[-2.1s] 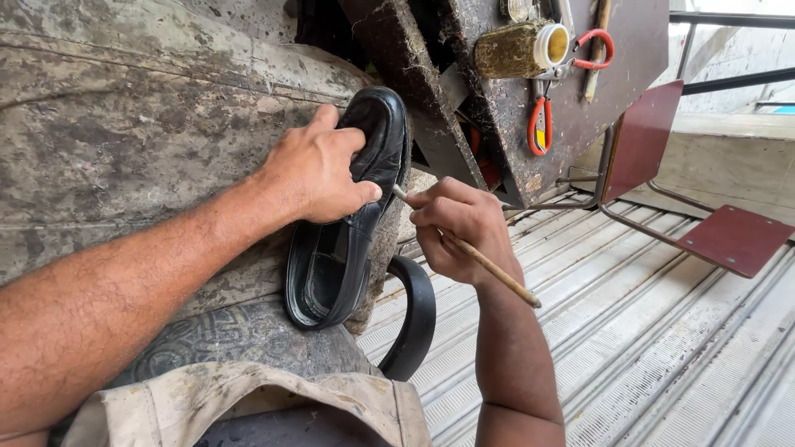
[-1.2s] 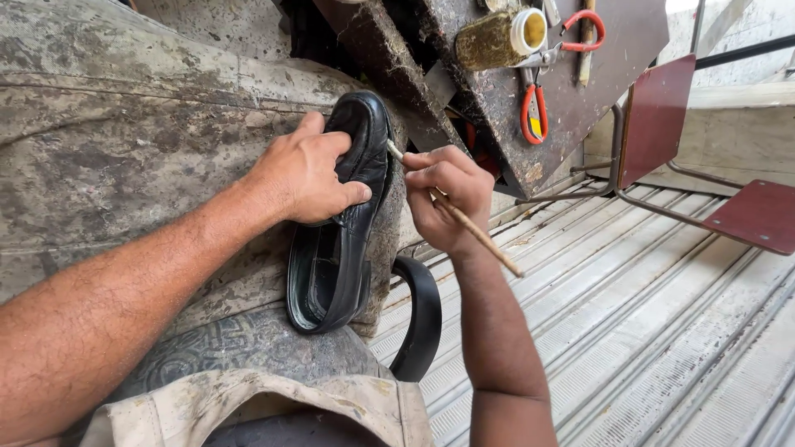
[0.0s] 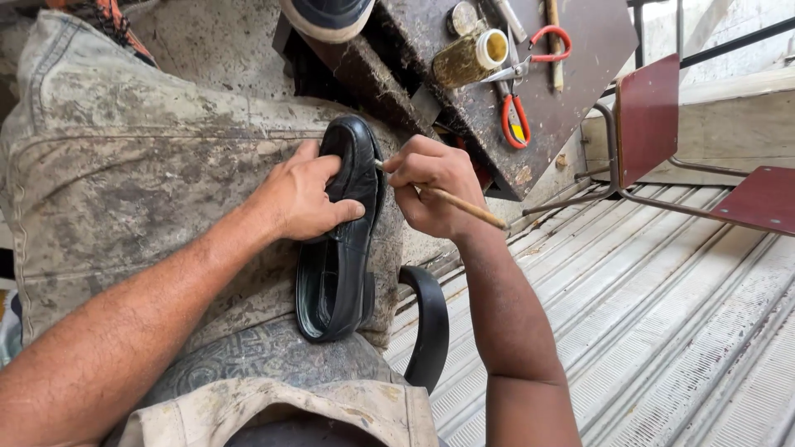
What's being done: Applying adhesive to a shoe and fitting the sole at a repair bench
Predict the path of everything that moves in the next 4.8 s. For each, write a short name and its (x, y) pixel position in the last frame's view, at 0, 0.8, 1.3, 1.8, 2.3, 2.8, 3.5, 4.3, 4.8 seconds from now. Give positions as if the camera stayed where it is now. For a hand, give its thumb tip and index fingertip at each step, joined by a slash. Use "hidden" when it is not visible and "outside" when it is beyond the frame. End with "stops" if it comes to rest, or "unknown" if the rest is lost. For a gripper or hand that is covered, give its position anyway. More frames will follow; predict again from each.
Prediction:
black leather loafer: (344, 232) (338, 232) (310, 263) (311, 265) (313, 273) (308, 267) (316, 280) (318, 248) (333, 230)
wooden-handled glue brush: (441, 195) (406, 222) (332, 306) (314, 307) (317, 303) (408, 305) (317, 267) (364, 263) (417, 186)
left hand: (356, 210)/(330, 193) (328, 219)/(280, 184) (292, 265)/(270, 177) (295, 263)/(270, 202) (317, 265)/(292, 220) (302, 255)/(285, 198) (339, 247)/(327, 206) (329, 183)/(313, 154) (325, 132)/(315, 106)
right hand: (394, 177)/(394, 189) (363, 242)/(352, 209) (314, 264)/(332, 243) (297, 277)/(321, 233) (305, 269)/(328, 234) (346, 311)/(355, 242) (301, 312)/(295, 205) (340, 231)/(356, 200) (373, 210)/(378, 182)

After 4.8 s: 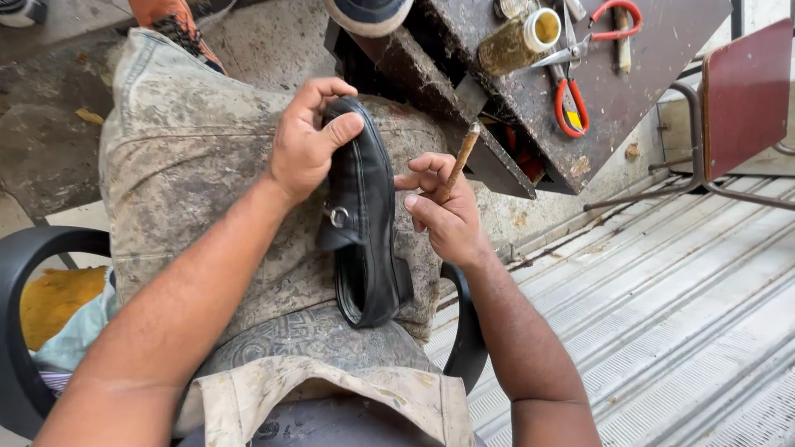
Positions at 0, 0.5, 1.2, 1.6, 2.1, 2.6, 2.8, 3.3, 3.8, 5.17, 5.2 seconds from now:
black leather loafer: (366, 217) (369, 221) (383, 224) (387, 226) (389, 226) (388, 215) (391, 212) (418, 259) (344, 222) (373, 175) (369, 177)
wooden-handled glue brush: (455, 174) (451, 133) (442, 121) (437, 121) (440, 158) (435, 170) (442, 192) (554, 229) (448, 166) (461, 168) (458, 166)
left hand: (361, 120)/(351, 94) (375, 198)/(336, 87) (392, 198)/(378, 107) (401, 201)/(387, 115) (398, 211)/(372, 111) (397, 242)/(366, 149) (370, 253)/(337, 190) (403, 357)/(421, 217) (350, 132)/(297, 89) (377, 193)/(345, 158) (374, 199)/(340, 165)
right hand: (409, 199)/(415, 170) (409, 147)/(409, 136) (407, 131)/(406, 111) (406, 138)/(401, 110) (419, 158)/(412, 136) (424, 166)/(423, 145) (426, 213)/(427, 181) (501, 259)/(486, 215) (390, 222)/(403, 166) (422, 205)/(429, 169) (422, 202)/(427, 168)

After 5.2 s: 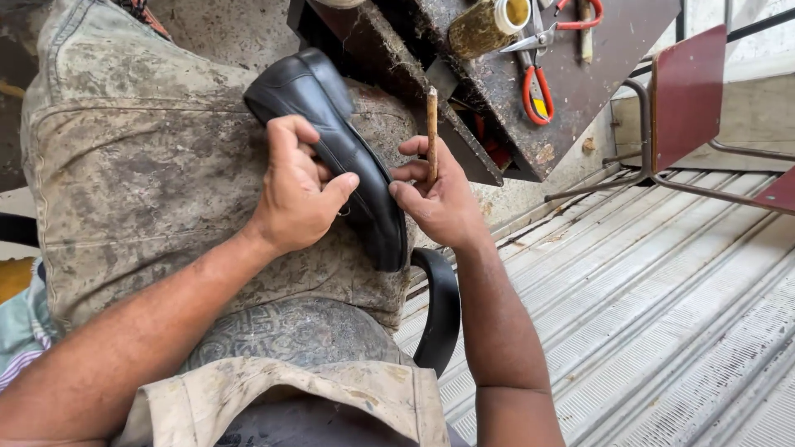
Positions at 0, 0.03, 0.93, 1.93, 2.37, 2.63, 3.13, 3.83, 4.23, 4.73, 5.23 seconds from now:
wooden-handled glue brush: (432, 149) (429, 147) (438, 191) (585, 124) (676, 65) (629, 15) outside (596, 77) (528, 213) (484, 220) (482, 250)
left hand: (346, 173)/(311, 135) (343, 180)/(306, 143) (398, 175)/(390, 168) (382, 159)/(383, 155) (387, 168)/(340, 176) (385, 168)/(373, 171) (380, 164)/(378, 158) (388, 163)/(361, 159) (381, 167)/(378, 158) (381, 170)/(380, 160) (376, 176)/(373, 167)
right hand: (393, 187)/(399, 150) (392, 184)/(397, 149) (417, 187)/(425, 158) (534, 128)/(491, 134) (622, 51)/(613, 38) (572, 8)/(568, 6) outside (606, 51)/(602, 69) (477, 201)/(490, 197) (433, 192)/(441, 198) (433, 211)/(436, 221)

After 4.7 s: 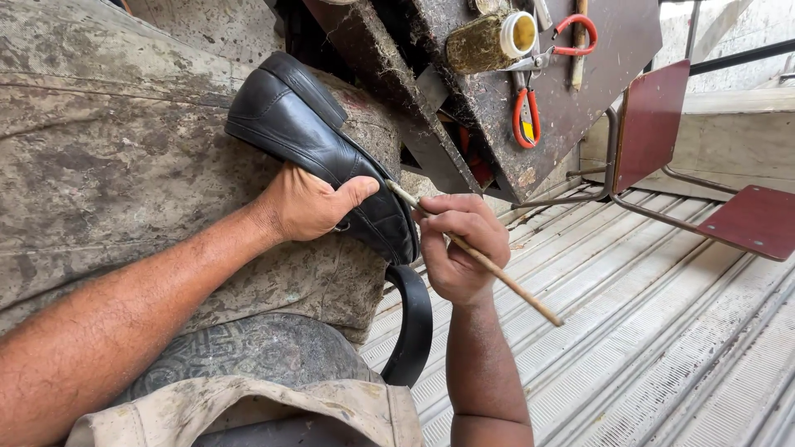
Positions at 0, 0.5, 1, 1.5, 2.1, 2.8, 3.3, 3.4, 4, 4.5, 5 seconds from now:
black leather loafer: (328, 156) (325, 158) (321, 167) (245, 196) (248, 221) (221, 198) (223, 208) (220, 206) (224, 196) (227, 203) (232, 202)
wooden-handled glue brush: (472, 252) (467, 282) (491, 287) (418, 287) (406, 313) (415, 240) (394, 247) (397, 246) (648, 177) (627, 55) (651, 51)
left hand: (364, 182)/(364, 171) (359, 189)/(356, 178) (378, 195)/(349, 183) (257, 205)/(264, 202) (327, 219)/(326, 185) (291, 185)/(294, 161) (283, 201)/(295, 166) (285, 200)/(296, 164) (286, 187)/(297, 162) (275, 189)/(289, 169) (278, 188)/(292, 167)
right hand: (421, 216)/(430, 224) (419, 235)/(422, 246) (436, 249)/(438, 260) (378, 246)/(372, 257) (368, 267)/(363, 283) (363, 201)/(361, 215) (339, 213)/(340, 227) (348, 211)/(345, 228) (602, 154)/(621, 160) (588, 48)/(570, 45) (617, 48)/(641, 39)

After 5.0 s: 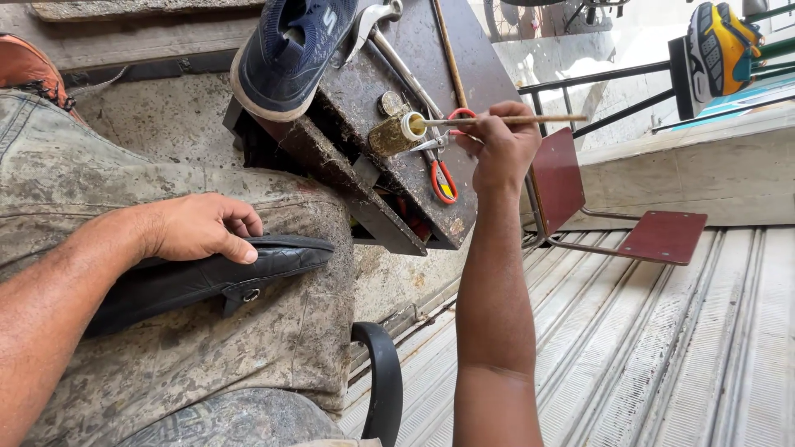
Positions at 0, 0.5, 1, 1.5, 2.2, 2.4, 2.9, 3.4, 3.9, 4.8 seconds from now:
wooden-handled glue brush: (499, 120) (468, 144) (394, 253) (357, 257) (347, 269) (343, 281) (353, 280) (351, 278) (357, 284) (343, 270)
right hand: (480, 122)/(491, 114) (471, 130)/(464, 137) (357, 255)/(370, 250) (316, 255)/(327, 253) (306, 250)/(303, 259) (296, 258)/(293, 269) (305, 260)/(310, 270) (302, 254)/(304, 267) (308, 263)/(314, 275) (289, 256)/(288, 266)

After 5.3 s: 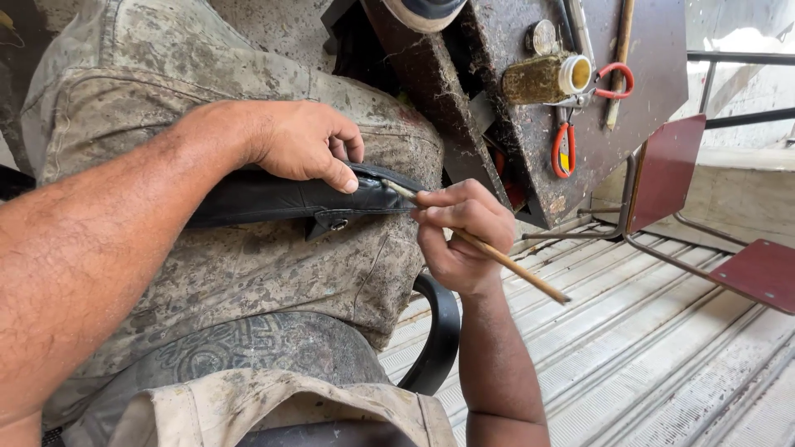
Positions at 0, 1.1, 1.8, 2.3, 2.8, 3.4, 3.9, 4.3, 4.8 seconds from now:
black leather loafer: (288, 196) (305, 200) stops
wooden-handled glue brush: (475, 241) (466, 278) (463, 288) (446, 303) (455, 304) (439, 307) (471, 295) (470, 295) (582, 314)
left hand: (354, 190)/(355, 171) (322, 265)/(356, 157) (339, 249)/(315, 184) (334, 252)/(312, 184) (334, 256)/(309, 186) (330, 259)/(307, 187) (324, 277)/(306, 194) (314, 251)/(333, 182) (312, 248)/(332, 177)
right hand: (425, 208)/(424, 220) (425, 244)/(430, 256) (420, 254)/(420, 260) (408, 269)/(412, 278) (417, 268)/(421, 278) (403, 267)/(401, 275) (433, 263)/(435, 272) (431, 267)/(431, 275) (518, 268)/(530, 280)

